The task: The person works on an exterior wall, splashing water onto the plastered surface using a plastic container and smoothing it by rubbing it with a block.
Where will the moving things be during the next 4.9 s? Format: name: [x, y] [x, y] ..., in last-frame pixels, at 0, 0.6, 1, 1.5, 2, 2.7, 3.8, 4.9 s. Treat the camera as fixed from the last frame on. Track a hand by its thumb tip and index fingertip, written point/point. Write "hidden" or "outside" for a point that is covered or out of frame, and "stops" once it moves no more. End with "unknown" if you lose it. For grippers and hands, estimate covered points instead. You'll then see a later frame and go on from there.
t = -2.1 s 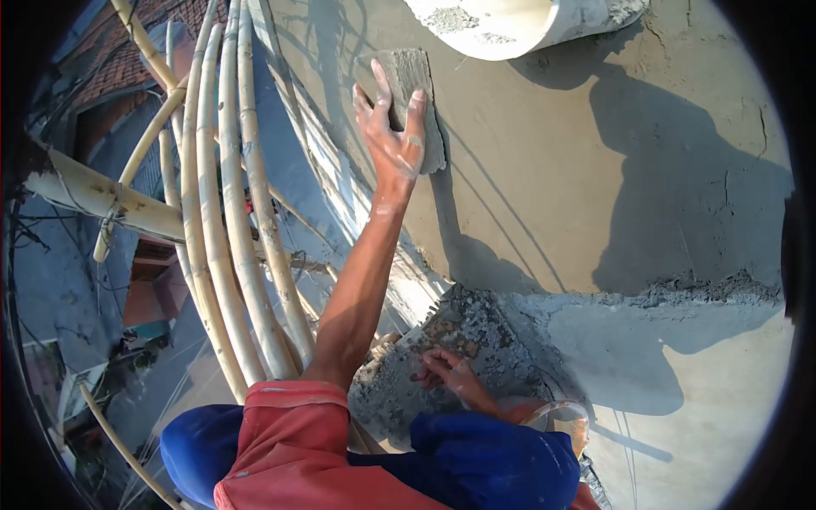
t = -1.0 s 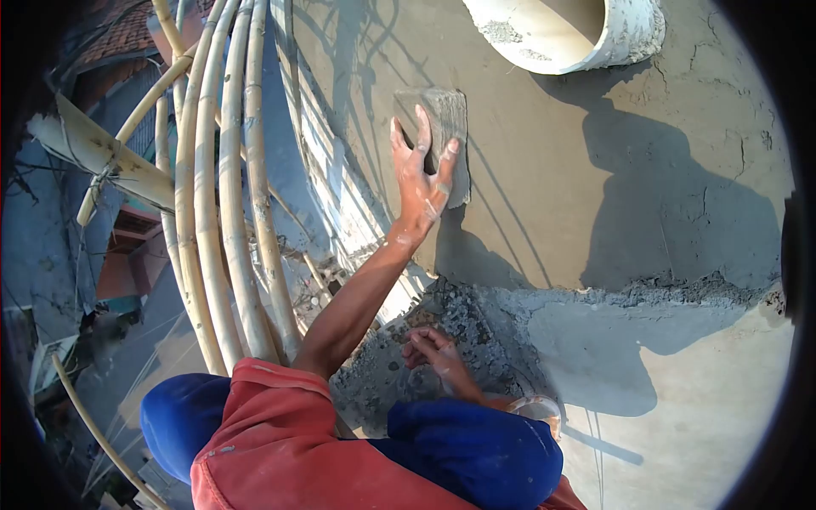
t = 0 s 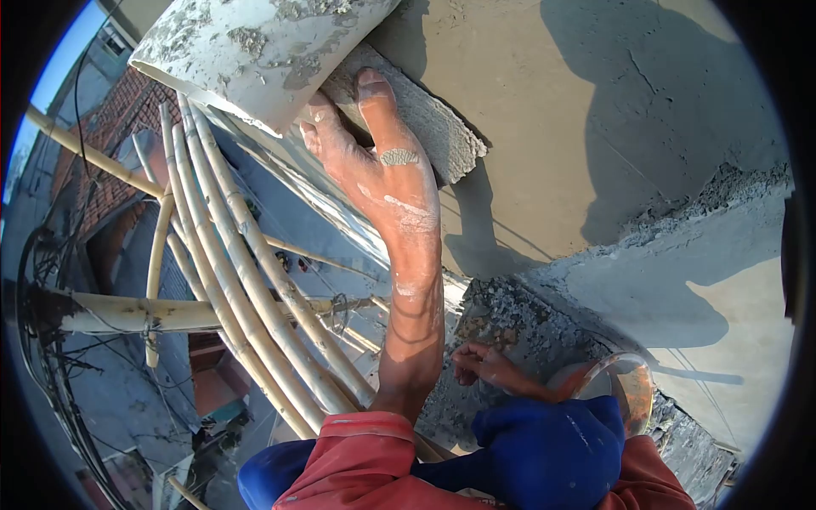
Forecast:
gray rectangular smoothing block: [408, 117] [418, 126] [421, 161] [461, 83] [353, 154] [501, 160] [426, 195] [387, 178]
left hand: [376, 76]/[300, 75] [458, 140]/[355, 113] [484, 228]/[408, 188] [503, 178]/[450, 98] [344, 149]/[294, 136] [520, 186]/[414, 124] [453, 200]/[388, 178] [392, 171]/[341, 166]
right hand: [458, 356]/[454, 360] [454, 356]/[451, 361] [458, 360]/[454, 363] [459, 359]/[455, 363] [460, 363]/[455, 364] [455, 363]/[450, 366] [459, 384]/[459, 390] [519, 359]/[515, 372]

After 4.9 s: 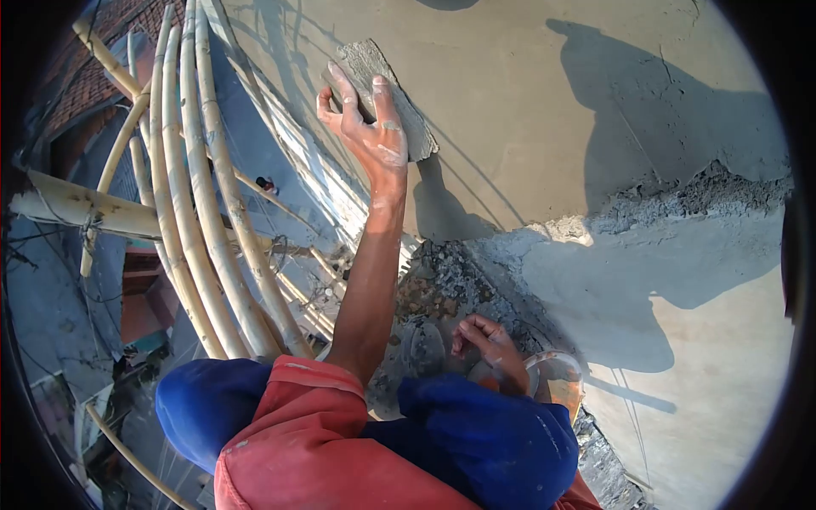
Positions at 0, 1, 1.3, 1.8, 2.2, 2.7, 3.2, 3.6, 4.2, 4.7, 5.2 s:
gray rectangular smoothing block: [386, 99] [392, 121] [396, 104] [374, 102] [375, 214] [464, 296] hidden hidden hidden hidden [577, 391]
left hand: [395, 92]/[344, 76] [404, 118]/[347, 100] [425, 106]/[350, 82] [386, 96]/[331, 84] [346, 208]/[357, 197] [422, 321]/[446, 261] [422, 285]/[439, 253] [427, 272]/[437, 249] [431, 267]/[440, 249] [445, 274]/[449, 254] [483, 319]/[493, 300]
right hand: [464, 324]/[457, 337] [496, 318]/[484, 328] [488, 314]/[477, 323] [496, 314]/[484, 322] [459, 277]/[445, 280] [495, 315]/[495, 288] [558, 424]/[567, 404] [529, 388]/[542, 371] [536, 370]/[547, 353] [550, 377]/[558, 359] [565, 393]/[572, 370]

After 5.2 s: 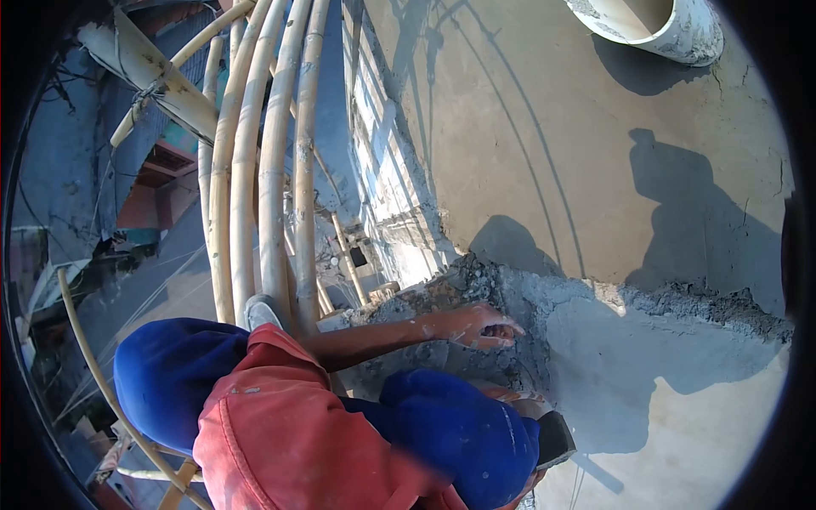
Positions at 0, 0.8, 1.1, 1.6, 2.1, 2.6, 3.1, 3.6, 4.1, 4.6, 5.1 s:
gray rectangular smoothing block: [553, 440] [457, 254] [443, 227] [454, 183] [443, 156] [449, 135] [442, 133] [481, 160] [487, 146] [484, 86] [456, 117]
left hand: [508, 344]/[521, 331] [425, 231]/[458, 229] [413, 200]/[444, 200] [455, 171]/[427, 168] [440, 140]/[414, 140] [450, 124]/[421, 119] [443, 125]/[418, 119] [487, 152]/[450, 130] [495, 136]/[454, 109] [488, 82]/[445, 62] [457, 96]/[427, 91]
right hand: [545, 437]/[554, 421] [482, 252]/[479, 237] [470, 235]/[472, 234] [475, 338]/[471, 329] [471, 339]/[468, 330] [497, 331]/[495, 321] [498, 334]/[496, 325] [497, 331]/[495, 321] [516, 353]/[514, 343] stops

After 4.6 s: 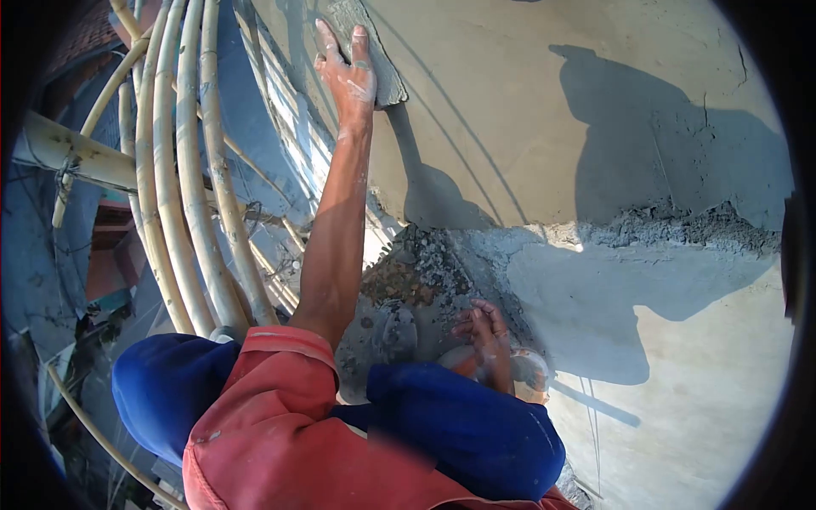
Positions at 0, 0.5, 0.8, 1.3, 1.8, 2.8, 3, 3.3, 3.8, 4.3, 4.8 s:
gray rectangular smoothing block: [367, 51] [353, 92] [418, 180] [413, 188] [367, 199] [502, 393] hidden hidden hidden hidden hidden
small clear plastic cup: hidden hidden hidden hidden hidden hidden hidden hidden [497, 430] [529, 369] [522, 281]
left hand: [367, 46]/[322, 40] [346, 70]/[318, 75] [417, 155]/[370, 136] [405, 161]/[365, 140] [357, 189]/[330, 185] [507, 326]/[518, 292] [495, 314]/[511, 285] [491, 321]/[511, 294] [479, 279]/[492, 257] [449, 210]/[418, 177] [460, 210]/[429, 177]
right hand: [479, 313]/[473, 303] [480, 311]/[475, 300] [467, 309]/[461, 299] [479, 312]/[471, 302] [480, 310]/[473, 300] [506, 422]/[529, 400] [501, 409]/[518, 397] [454, 397]/[465, 387] [498, 447]/[501, 437] [539, 392]/[546, 384] [539, 305]/[544, 299]

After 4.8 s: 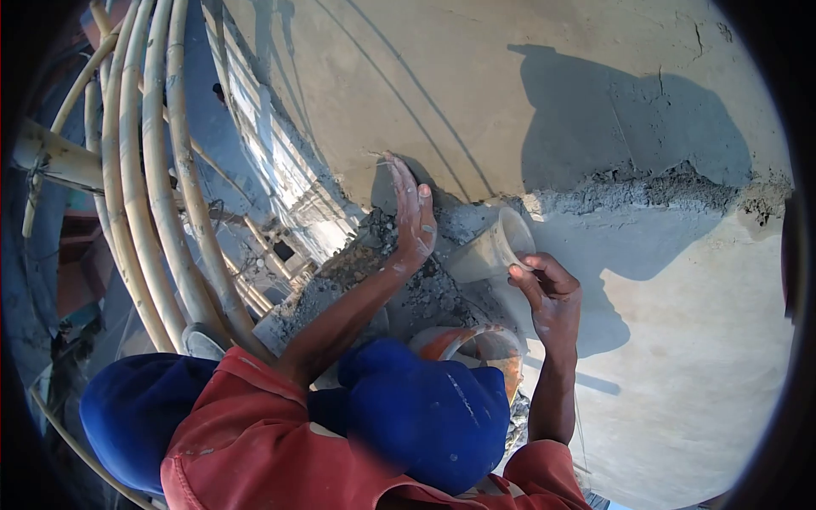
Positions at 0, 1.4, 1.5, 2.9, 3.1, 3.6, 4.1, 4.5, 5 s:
gray rectangular smoothing block: hidden [469, 358] [469, 358] [515, 296] [395, 210] [305, 171] [295, 108] [296, 73] [305, 73]
small clear plastic cup: [492, 250] [493, 381] [483, 389] hidden hidden hidden hidden hidden hidden
left hand: [427, 187]/[396, 157] [337, 162]/[327, 152] [335, 161]/[325, 150] [446, 255]/[467, 225] [348, 202]/[390, 184] [299, 157]/[292, 160] [291, 98]/[276, 107] [299, 68]/[274, 75] [307, 62]/[280, 68]
right hand: [511, 271]/[516, 266] [499, 404]/[505, 394] [488, 410]/[492, 401] [514, 328]/[540, 296] [423, 217]/[414, 202] [394, 240]/[383, 240] [396, 278]/[385, 277] [389, 277]/[379, 274] [386, 274]/[376, 271]

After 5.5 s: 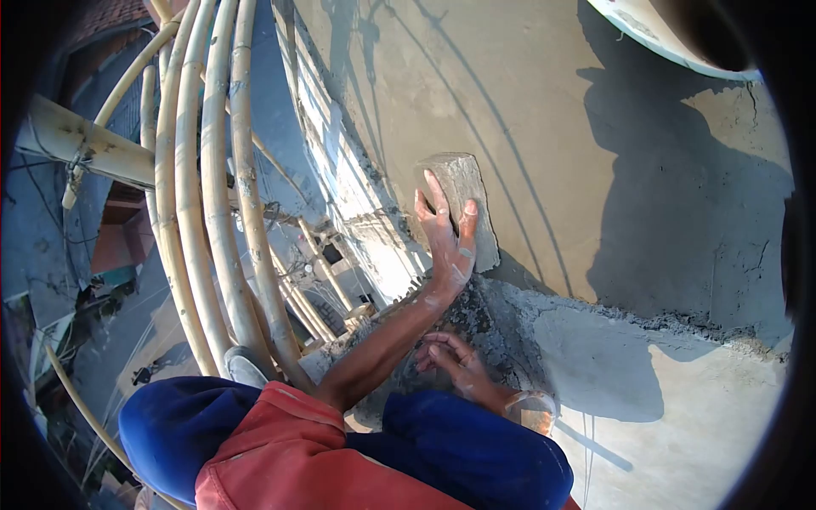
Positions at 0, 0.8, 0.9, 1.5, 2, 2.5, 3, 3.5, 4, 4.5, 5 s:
gray rectangular smoothing block: [459, 208] [466, 179] [419, 130] [447, 202] [468, 202] [422, 211] [392, 164] [483, 234] [442, 225] [607, 219] [503, 230]
left hand: [464, 185]/[416, 155] [459, 155]/[405, 134] [429, 120]/[384, 115] [442, 172]/[397, 154] [461, 180]/[411, 156] [417, 192]/[387, 180] [387, 152]/[359, 146] [516, 249]/[466, 208] [456, 223]/[415, 197] [608, 271]/[607, 219] [523, 237]/[468, 198]
right hand: [435, 349]/[426, 339] [438, 355]/[428, 346] [444, 357]/[433, 351] [439, 353]/[431, 348] [439, 352]/[431, 348] [446, 354]/[435, 348] [461, 352]/[451, 349] [485, 349]/[473, 366] [481, 350]/[471, 370] [487, 347]/[475, 365] [478, 351]/[466, 368]

